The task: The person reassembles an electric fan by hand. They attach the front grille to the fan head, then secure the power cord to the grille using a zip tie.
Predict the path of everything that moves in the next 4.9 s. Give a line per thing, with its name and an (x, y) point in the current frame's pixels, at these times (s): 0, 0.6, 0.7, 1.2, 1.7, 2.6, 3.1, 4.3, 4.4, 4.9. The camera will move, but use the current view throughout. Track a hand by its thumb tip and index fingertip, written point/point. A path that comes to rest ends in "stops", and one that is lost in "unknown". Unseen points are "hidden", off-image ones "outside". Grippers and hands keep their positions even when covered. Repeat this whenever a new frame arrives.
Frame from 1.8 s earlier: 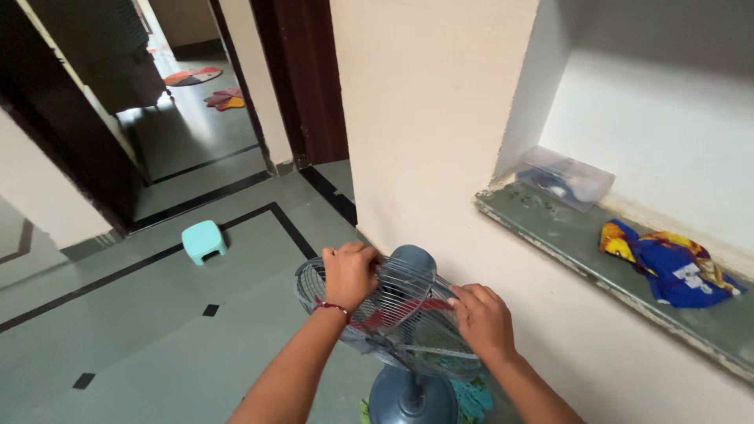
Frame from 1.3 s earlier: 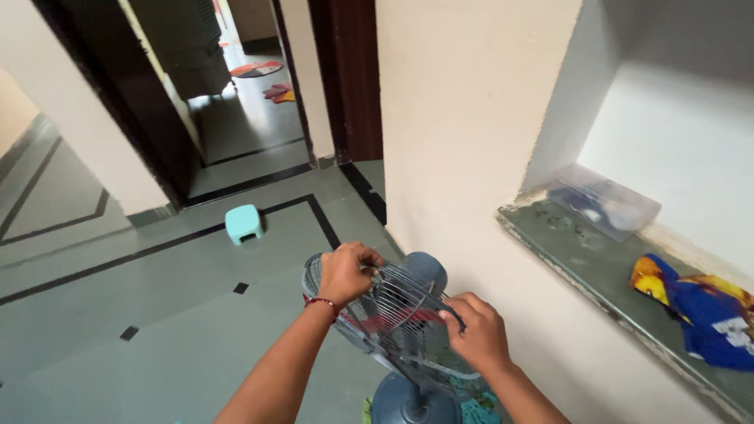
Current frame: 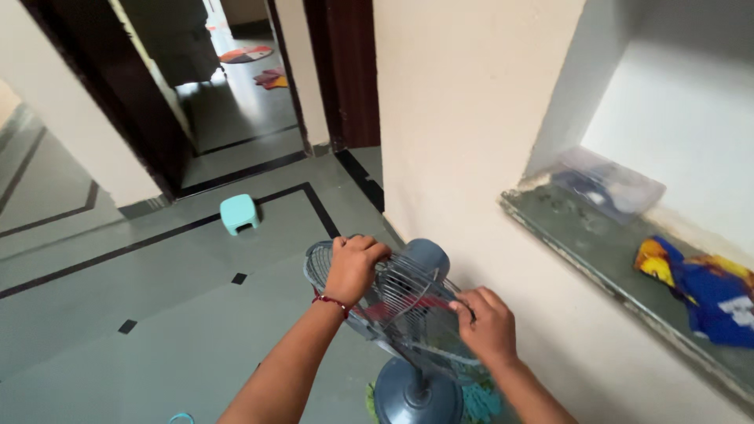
grey pedestal fan with wire grille: (398, 312) (389, 308) (387, 307) (383, 310) (397, 311) (408, 290) (412, 295) (406, 309) stops
small metal screw: hidden hidden hidden hidden hidden hidden hidden (488, 287) (484, 290) (482, 321)
left hand: (373, 256)/(387, 255) (373, 267)/(386, 260) (373, 270)/(386, 260) (375, 269)/(383, 263) (409, 256)/(426, 246) (473, 261)/(477, 238) (472, 266)/(472, 246) (490, 291)/(488, 282) (484, 298)/(482, 290) (439, 334)/(432, 328)
right hand: (455, 302)/(460, 297) (451, 307)/(457, 300) (453, 308)/(457, 299) (451, 314)/(456, 303) (538, 282)/(543, 276) (586, 217)/(581, 214) (584, 217)/(576, 218) (493, 285)/(490, 264) (491, 292)/(488, 274) (483, 326)/(483, 314)

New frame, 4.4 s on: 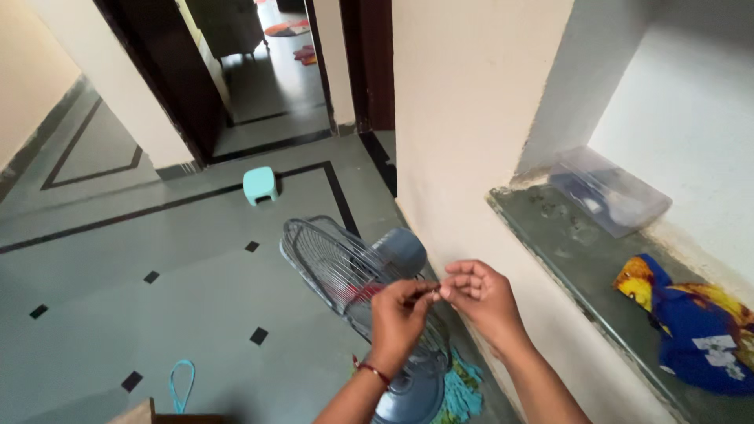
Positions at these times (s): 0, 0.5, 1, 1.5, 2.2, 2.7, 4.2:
small metal screw: (437, 289) (436, 320) hidden hidden (425, 331) (431, 323) hidden
left hand: (432, 297)/(432, 288) (388, 326)/(383, 319) (419, 330)/(412, 323) (416, 324)/(409, 319) (401, 323)/(395, 319) (405, 317)/(401, 312) (421, 321)/(423, 315)
right hand: (445, 292)/(448, 273) (437, 325)/(439, 313) (432, 331)/(433, 310) (432, 328)/(430, 313) (427, 330)/(433, 327) (431, 329)/(432, 313) (437, 320)/(433, 311)

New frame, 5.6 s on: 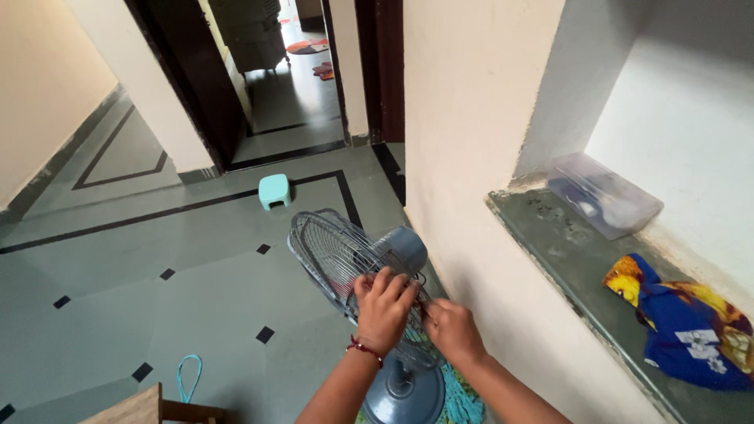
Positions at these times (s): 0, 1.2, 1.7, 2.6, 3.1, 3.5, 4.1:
grey pedestal fan with wire grille: (365, 289) (364, 279) (378, 281) (388, 283) (382, 283) (376, 282) (351, 281)
tiny metal nut: hidden hidden hidden hidden hidden (448, 292) (415, 295)
left hand: (407, 299)/(415, 284) (411, 299)/(414, 297) (409, 302)/(413, 301) (410, 304)/(415, 301) (410, 302)/(415, 300) (414, 301)/(415, 300) (399, 301)/(397, 290)
right hand: (429, 315)/(426, 309) (449, 300)/(455, 291) (574, 237)/(569, 231) (570, 232)/(574, 230) (507, 253)/(506, 253) (454, 294)/(450, 292) (414, 295)/(424, 284)

